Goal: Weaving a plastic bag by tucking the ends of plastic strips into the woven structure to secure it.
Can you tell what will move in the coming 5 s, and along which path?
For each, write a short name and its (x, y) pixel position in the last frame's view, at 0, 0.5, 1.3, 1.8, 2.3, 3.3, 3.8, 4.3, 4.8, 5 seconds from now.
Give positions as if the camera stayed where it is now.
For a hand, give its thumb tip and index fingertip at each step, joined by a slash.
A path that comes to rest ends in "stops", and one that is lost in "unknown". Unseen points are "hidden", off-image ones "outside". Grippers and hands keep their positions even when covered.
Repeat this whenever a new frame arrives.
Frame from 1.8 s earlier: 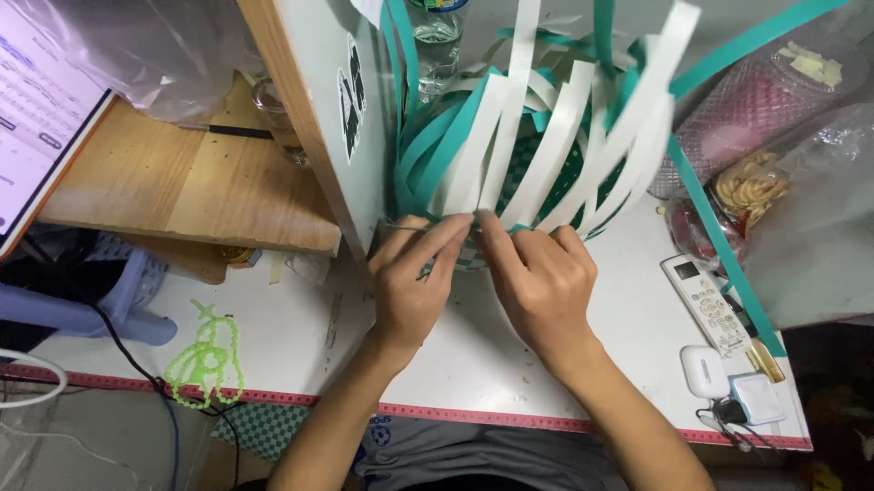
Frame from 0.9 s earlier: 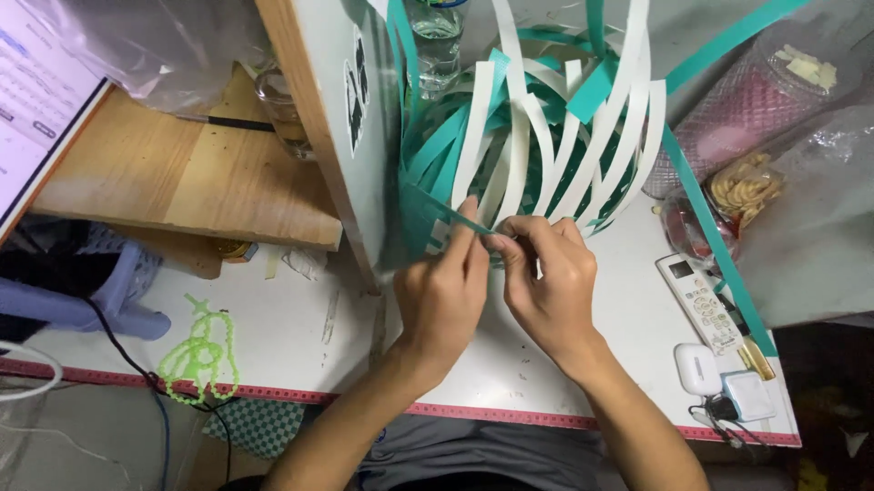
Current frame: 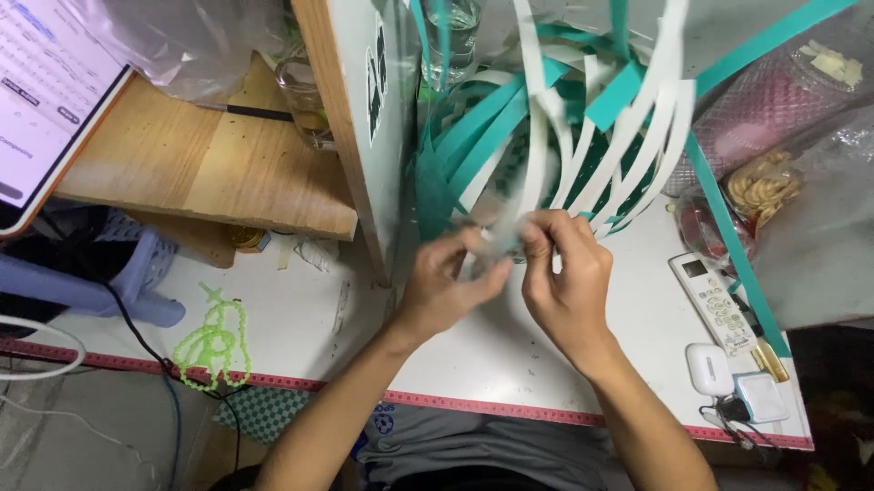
teal and white woven plastic bag: (535, 157) (542, 159) (546, 154) (549, 165) (550, 165) (563, 171) (567, 178) (575, 181) (575, 175) (575, 174)
left hand: (515, 263)/(500, 260) (445, 245)/(448, 232) (482, 210)/(492, 191) (494, 214)/(496, 206) (482, 249)/(472, 230) (490, 221)/(483, 231) (505, 249)/(493, 255) (504, 248)/(494, 256) (506, 238)/(493, 249) (508, 242)/(492, 254)
right hand: (521, 224)/(519, 238) (547, 214)/(536, 223) (545, 229)/(543, 227) (535, 222)/(540, 237) (540, 220)/(540, 237) (552, 240)/(556, 249) (512, 258)/(498, 260) (551, 263)/(530, 269) (538, 246)/(523, 234) (527, 240)/(526, 239)

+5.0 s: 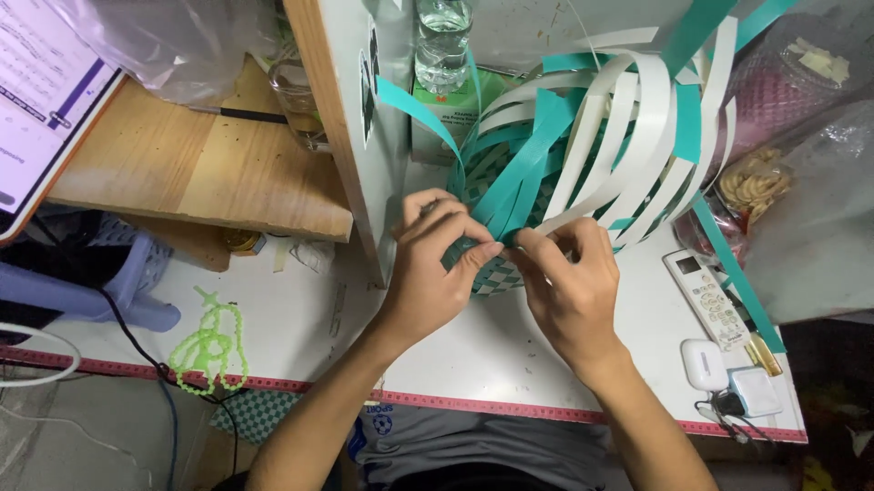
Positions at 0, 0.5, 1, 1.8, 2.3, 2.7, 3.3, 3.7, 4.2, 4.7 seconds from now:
teal and white woven plastic bag: (567, 172) (567, 177) (571, 170) (570, 173) (573, 173) (573, 174) (573, 172) (572, 177) (577, 174) (591, 175)
left hand: (501, 240)/(485, 253) (490, 221)/(502, 204) (504, 218)/(499, 204) (511, 226)/(502, 221) (511, 233)/(501, 228) (508, 225)/(501, 222) (505, 223)/(498, 221) (497, 233)/(497, 232) (499, 221)/(505, 205) (476, 247)/(482, 244)
right hand: (521, 238)/(519, 238) (521, 234)/(525, 238) (533, 236)/(533, 239) (550, 239)/(536, 238) (539, 235)/(537, 219) (538, 233)/(551, 225) (552, 228)/(545, 217) (527, 230)/(518, 223) (527, 234)/(526, 237) (547, 228)/(550, 235)

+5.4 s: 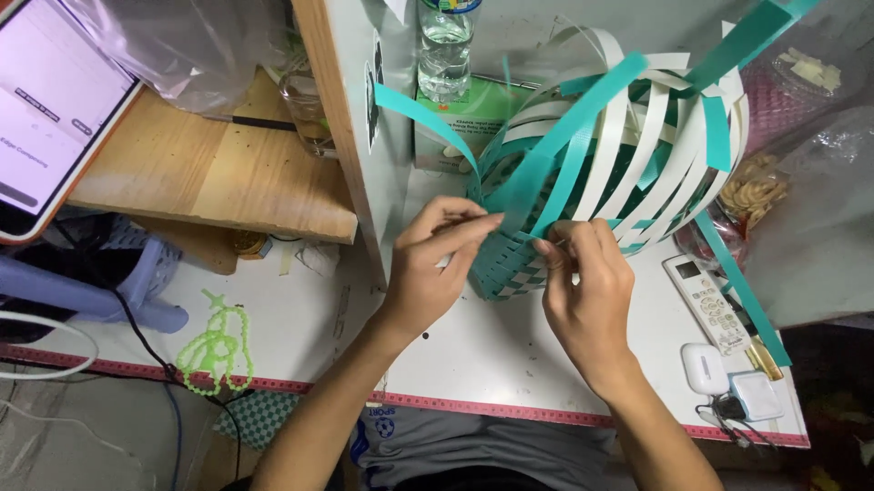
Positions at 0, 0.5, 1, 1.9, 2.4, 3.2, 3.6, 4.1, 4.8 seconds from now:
teal and white woven plastic bag: (590, 180) (588, 181) (586, 206) (582, 198) (577, 198) (580, 191) (580, 193) (576, 189) (559, 182)
left hand: (480, 228)/(505, 218) (493, 231)/(487, 230) (469, 233)/(460, 233) (465, 223)/(456, 227) (470, 223)/(463, 225) (460, 222)/(454, 226) (448, 223)/(443, 227) (507, 280)/(528, 282) (533, 243)/(518, 231)
right hand: (548, 236)/(550, 243) (539, 248)/(536, 242) (740, 226)/(757, 200) (657, 271)/(702, 183) (594, 294)/(650, 219) (599, 263)/(606, 260) (593, 249)/(602, 258) (583, 252)/(589, 257) (570, 239)/(577, 253)

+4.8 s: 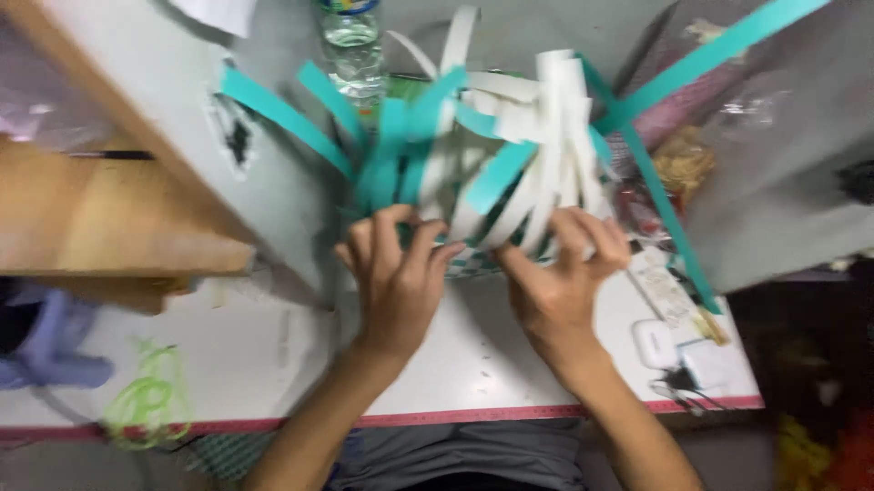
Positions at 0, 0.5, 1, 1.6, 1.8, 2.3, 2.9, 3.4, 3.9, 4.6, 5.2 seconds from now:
teal and white woven plastic bag: (475, 180) (451, 169) (447, 173) (452, 171) (451, 172) (461, 173) (458, 161) (462, 156) (459, 145) (454, 139) (453, 129)
left hand: (458, 246)/(439, 236) (411, 222)/(385, 225) (392, 221)/(369, 233) (402, 225)/(371, 230) (403, 227)/(371, 231) (407, 228)/(376, 212) (493, 242)/(495, 232) (488, 225)/(494, 220) (495, 210)/(496, 200) (492, 180)/(490, 182) (517, 182)/(500, 175)
right hand: (496, 237)/(503, 251) (615, 152)/(639, 105) (577, 89)/(556, 74) (591, 239)/(579, 225) (554, 247)/(551, 216) (555, 227)/(554, 227) (563, 214)/(565, 203) (530, 227)/(526, 223) (527, 195)/(520, 197) (522, 221)/(525, 198) (517, 214)/(525, 187)

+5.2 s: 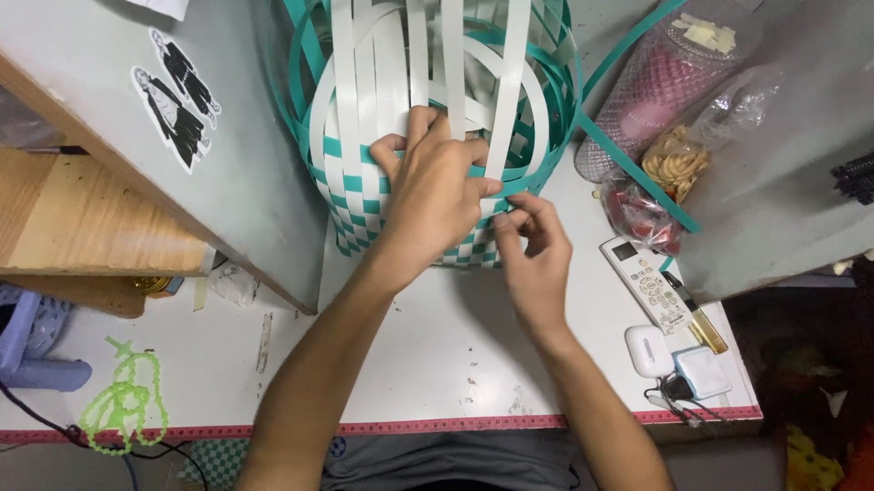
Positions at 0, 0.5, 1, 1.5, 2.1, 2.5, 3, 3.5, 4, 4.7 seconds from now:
teal and white woven plastic bag: (430, 134) (427, 140) (426, 142) (422, 143) (426, 146) stops
left hand: (497, 188)/(479, 181) (501, 193)/(485, 181) (495, 185)/(481, 176) (496, 195)/(483, 184) (497, 198)/(486, 190) (500, 199)/(488, 192) (498, 196)/(485, 192) (500, 200)/(487, 193) (500, 205)/(488, 197) (509, 205)/(503, 192)
right hand: (498, 221)/(507, 194) (510, 212)/(513, 212) (497, 249)/(502, 238) (525, 222)/(524, 201) (510, 204)/(543, 181) (503, 214)/(525, 190) (553, 241)/(529, 235) (532, 258)/(517, 287) (523, 226)/(512, 234) (518, 209)/(530, 225)

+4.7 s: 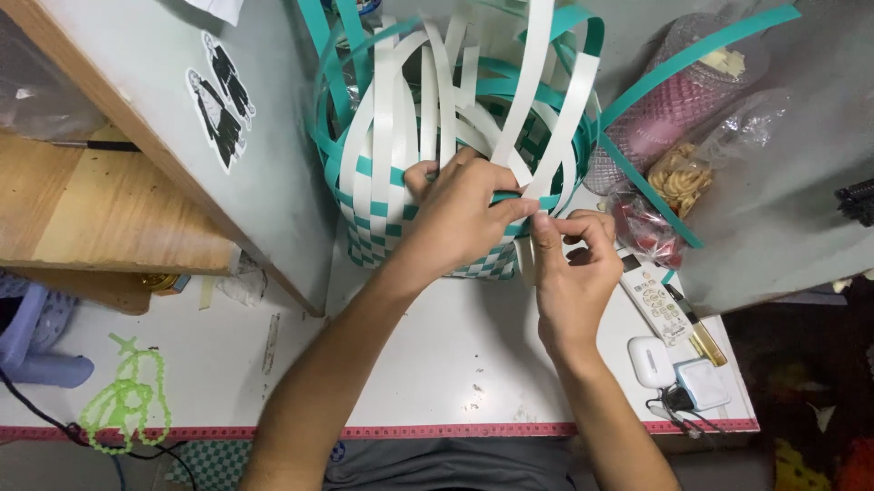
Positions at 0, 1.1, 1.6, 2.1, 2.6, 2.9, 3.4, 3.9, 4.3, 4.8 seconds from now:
teal and white woven plastic bag: (451, 153) (452, 155) (454, 159) (449, 159) (446, 165) (443, 165) (435, 174) (430, 183) (435, 181) (439, 180)
left hand: (528, 208)/(521, 196) (534, 209)/(517, 231) (527, 212)/(511, 236) (462, 215)/(502, 213) (398, 236)/(420, 218) (396, 239)/(414, 222) (396, 252)/(404, 241) (380, 258)/(404, 256) (388, 260)/(404, 250) (405, 254)/(417, 256)
right hand: (537, 212)/(547, 228) (629, 83)/(628, 105) (556, 224)/(550, 212) (541, 217)/(539, 226) (537, 213)/(539, 225) (536, 213)/(540, 222) (523, 249)/(526, 241) (463, 305)/(488, 352) (428, 259)/(420, 257) (445, 266)/(449, 271)

